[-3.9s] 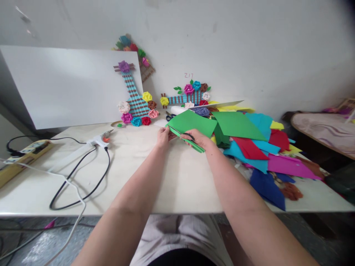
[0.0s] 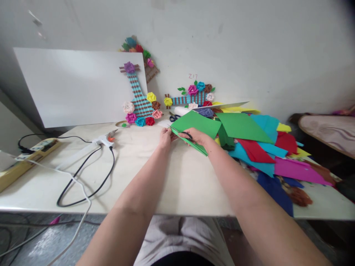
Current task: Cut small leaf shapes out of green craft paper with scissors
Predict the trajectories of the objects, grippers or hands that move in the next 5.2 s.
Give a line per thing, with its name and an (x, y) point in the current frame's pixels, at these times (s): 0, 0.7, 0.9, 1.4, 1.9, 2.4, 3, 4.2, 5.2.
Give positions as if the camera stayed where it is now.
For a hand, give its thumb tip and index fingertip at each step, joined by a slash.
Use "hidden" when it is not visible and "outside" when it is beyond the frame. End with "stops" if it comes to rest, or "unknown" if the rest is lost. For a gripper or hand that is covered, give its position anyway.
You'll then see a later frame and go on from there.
narrow green paper strip: hidden (188, 144) (185, 144) (179, 141) (176, 137) (173, 132) (162, 127) (151, 126) (155, 124)
left hand: (172, 128)/(169, 130) (171, 128)/(169, 130) (168, 128)/(167, 130) (161, 128)/(161, 129) (158, 126)/(159, 129) (170, 124)/(170, 131) (176, 126)/(175, 133) (172, 127)/(170, 131) (174, 128)/(172, 132)
right hand: (177, 136)/(184, 139) (175, 137)/(180, 140) (173, 136)/(176, 138) (176, 135)/(178, 135) (174, 138)/(179, 143) (178, 137)/(181, 141) (180, 134)/(183, 137) (179, 137)/(180, 137) (182, 129)/(183, 129)

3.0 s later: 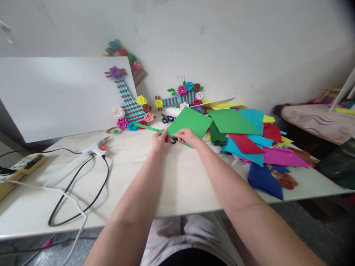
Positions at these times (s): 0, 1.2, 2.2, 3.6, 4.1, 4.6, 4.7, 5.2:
black-handled scissors: (172, 140) (171, 138) (179, 129) (180, 138) (180, 142) (180, 142) hidden hidden
narrow green paper strip: (155, 130) (143, 130) (148, 127) (151, 127) (156, 126) (158, 125) (159, 125) (155, 123)
right hand: (174, 135)/(177, 138) (173, 139)/(174, 138) (175, 130)/(176, 129) (182, 139)/(183, 137) (172, 130)/(175, 136) (170, 129)/(175, 135) (170, 129)/(175, 134) (170, 132)/(172, 137)

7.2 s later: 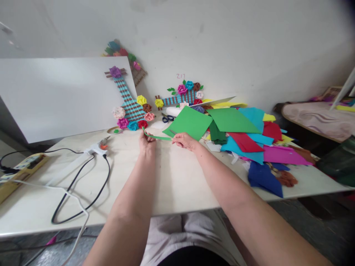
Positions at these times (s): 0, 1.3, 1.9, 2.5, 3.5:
black-handled scissors: hidden hidden hidden (180, 137) (181, 130)
narrow green paper strip: (159, 137) (156, 126) (155, 122) (149, 127) (149, 126)
left hand: (145, 130)/(145, 134) (168, 128)/(165, 133) (172, 130)/(171, 135) (167, 130)/(165, 133) (168, 131)/(165, 133)
right hand: (172, 140)/(173, 143) (174, 132)/(176, 136) (174, 132)/(177, 137) (183, 139)/(182, 138) (177, 129)/(179, 130)

